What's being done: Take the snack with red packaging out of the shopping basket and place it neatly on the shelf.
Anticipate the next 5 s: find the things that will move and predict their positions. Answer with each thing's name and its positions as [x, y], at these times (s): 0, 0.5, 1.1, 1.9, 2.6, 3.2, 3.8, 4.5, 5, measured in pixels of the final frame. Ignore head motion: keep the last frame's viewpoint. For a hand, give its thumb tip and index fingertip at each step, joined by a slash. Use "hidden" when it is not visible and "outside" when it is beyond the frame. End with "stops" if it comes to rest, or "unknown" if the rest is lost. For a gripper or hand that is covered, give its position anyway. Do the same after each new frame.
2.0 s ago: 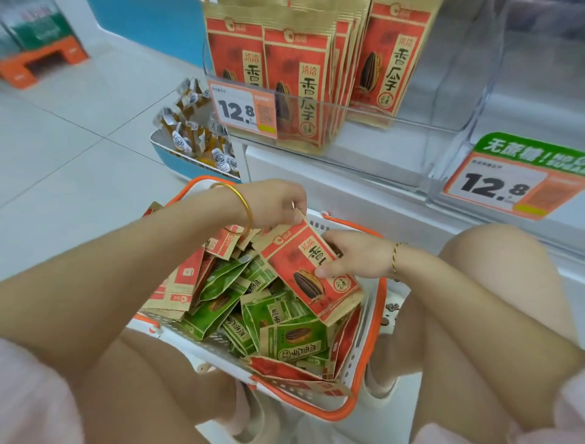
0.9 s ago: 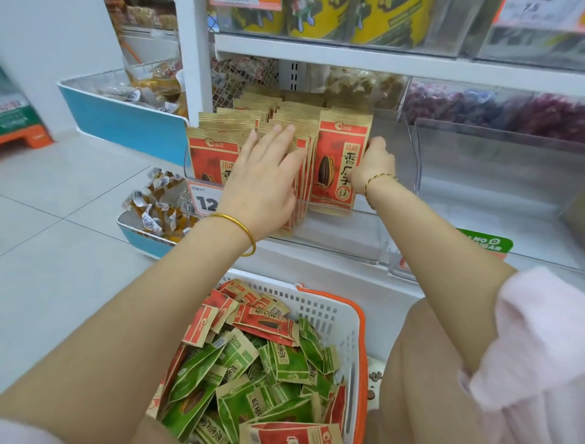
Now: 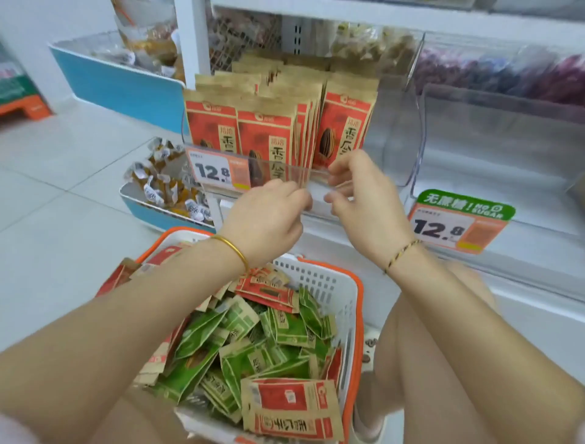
red sunflower seed packet: [291, 408] [291, 408] [288, 338] [306, 230] [349, 112] [339, 141] [341, 158] stops
red sunflower seed packet: [333, 368] [333, 368] [333, 368] [333, 368] [333, 368] [333, 368] [333, 368] [334, 381] [308, 361]
left hand: [297, 210]/[304, 205] [269, 400]/[285, 371] [272, 318]/[284, 311] [309, 222]/[304, 213] [288, 151]/[301, 123] [277, 161]/[295, 141] [271, 310]/[270, 304] [336, 389]/[316, 386] [292, 338]/[291, 349]
right hand: [337, 186]/[329, 166] [307, 343]/[309, 332] [292, 313]/[300, 318] [324, 237]/[315, 237] [354, 127]/[368, 114] [357, 149]/[371, 134] [290, 283]/[286, 277] [321, 307]/[314, 302] [328, 312]/[315, 300]

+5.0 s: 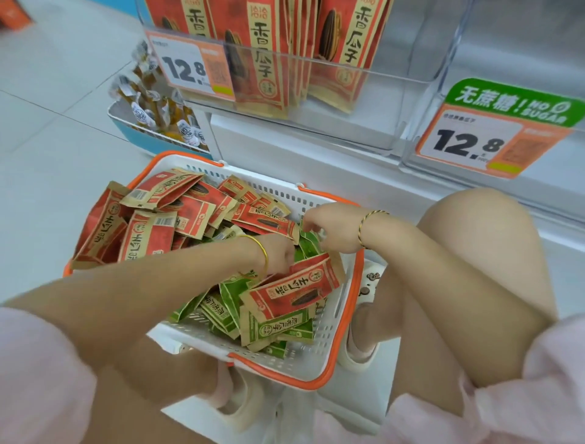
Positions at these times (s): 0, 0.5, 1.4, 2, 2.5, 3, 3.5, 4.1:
red sunflower seed packet: [294, 288] [273, 218] outside [345, 41] [345, 39] [352, 44] stops
red sunflower seed packet: [162, 189] [162, 189] [162, 189] [162, 189] [162, 189] [162, 189] [163, 186] [216, 197]
left hand: [287, 266]/[284, 277] [274, 191]/[272, 183] [294, 15]/outside [293, 35]/outside [269, 45]/[282, 26] [191, 228]/[179, 206] [150, 227]/[159, 205] [163, 144]/[178, 149]
right hand: [324, 241]/[313, 229] [310, 214]/[315, 210] outside [364, 50]/[382, 24] [402, 3]/outside [212, 213]/[215, 201] [213, 224]/[217, 213] [242, 190]/[248, 160]

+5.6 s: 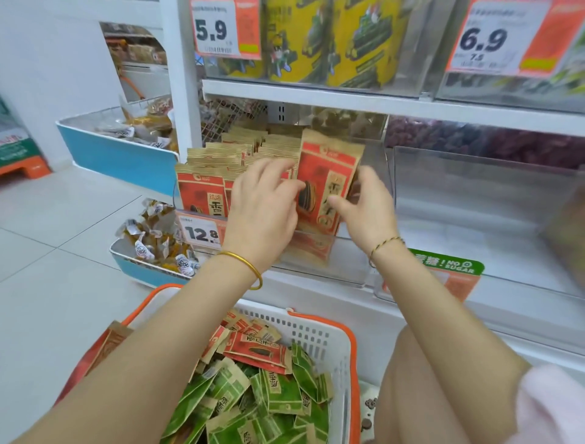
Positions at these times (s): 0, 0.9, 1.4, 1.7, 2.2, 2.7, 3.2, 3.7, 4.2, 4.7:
red sunflower seed packet: [324, 181] [310, 224] [310, 224] [310, 224] [310, 224] [310, 224] [310, 224] [310, 224] hidden hidden
red sunflower seed packet: [96, 357] [96, 357] [109, 347] [115, 347] [158, 303] [270, 347] [312, 283] [324, 155] [315, 217] [307, 225]
left hand: [285, 202]/[295, 190] [202, 319]/[212, 309] [108, 350]/[93, 353] [123, 347]/[116, 346] [154, 288]/[155, 288] [278, 322]/[272, 315] [318, 246]/[316, 237] [304, 153]/[305, 122] [290, 194]/[302, 160] [273, 203]/[292, 177]
right hand: [330, 194]/[340, 176] [236, 317]/[233, 306] [216, 360]/[217, 352] [216, 361]/[218, 353] [230, 343]/[230, 318] [308, 310]/[312, 311] [314, 285]/[318, 247] [330, 170]/[340, 150] [321, 211]/[343, 204] [312, 207]/[324, 220]

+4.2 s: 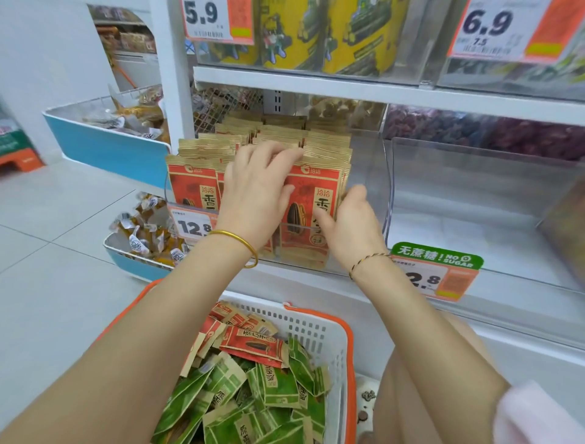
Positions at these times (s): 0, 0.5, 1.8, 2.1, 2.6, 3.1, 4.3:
red sunflower seed packet: [254, 345] [254, 345] [260, 348] [257, 351] [298, 309] [381, 185] [364, 168]
left hand: [285, 186]/[298, 151] [268, 196]/[287, 169] [244, 355]/[245, 333] [241, 342]/[242, 339] [279, 304]/[290, 303] [341, 170]/[350, 169] [348, 166]/[347, 166]
right hand: [317, 204]/[340, 196] [308, 200]/[320, 214] [274, 353]/[275, 346] [284, 343]/[289, 338] [301, 302]/[300, 265] [404, 164]/[412, 168] [374, 136]/[383, 137]

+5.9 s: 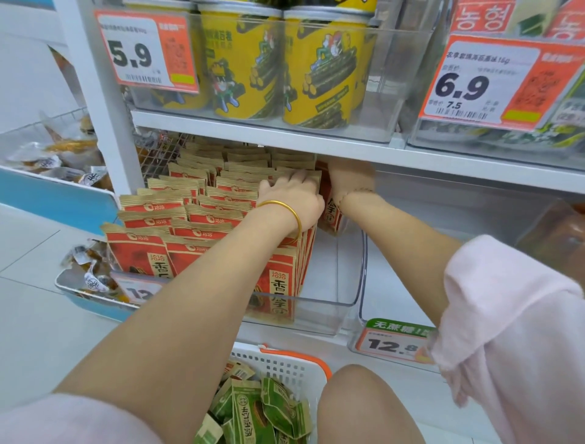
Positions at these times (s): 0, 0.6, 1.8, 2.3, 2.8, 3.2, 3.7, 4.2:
red sunflower seed packet: [330, 203] [334, 185] [332, 186] [332, 184] [332, 190] stops
red sunflower seed packet: [217, 371] [217, 371] [217, 371] [217, 371] [217, 371] [217, 371] [191, 374] [240, 379]
left hand: [316, 191]/[313, 185] [317, 190]/[314, 176] [313, 192]/[318, 171] [312, 193]/[315, 175] [249, 262]/[271, 244] [179, 443]/[176, 435] outside/[196, 420] [246, 418]/[229, 381]
right hand: [323, 172]/[326, 174] [327, 192]/[328, 197] [327, 181]/[333, 200] [337, 181]/[334, 187] [300, 289]/[313, 252] [237, 404]/[228, 395] [213, 364]/[214, 361] [245, 365]/[243, 398]

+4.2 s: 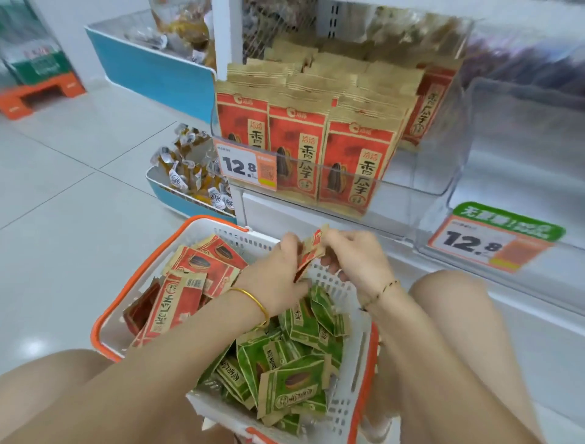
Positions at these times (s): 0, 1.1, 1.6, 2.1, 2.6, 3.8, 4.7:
red sunflower seed packet: [311, 252] [461, 99] [428, 104] [426, 98] [423, 96] [427, 92] [463, 68]
left hand: [313, 282]/[300, 253] [421, 73]/[427, 69] [409, 90]/[410, 70] [408, 86]/[403, 79] [409, 86]/[411, 75] [412, 86]/[413, 76] [343, 98]/[384, 69]
right hand: [322, 235]/[318, 258] [505, 63]/[507, 77] [452, 63]/[442, 80] [442, 72]/[433, 81] [438, 68]/[444, 70] [409, 118]/[415, 125] [386, 167]/[395, 130]

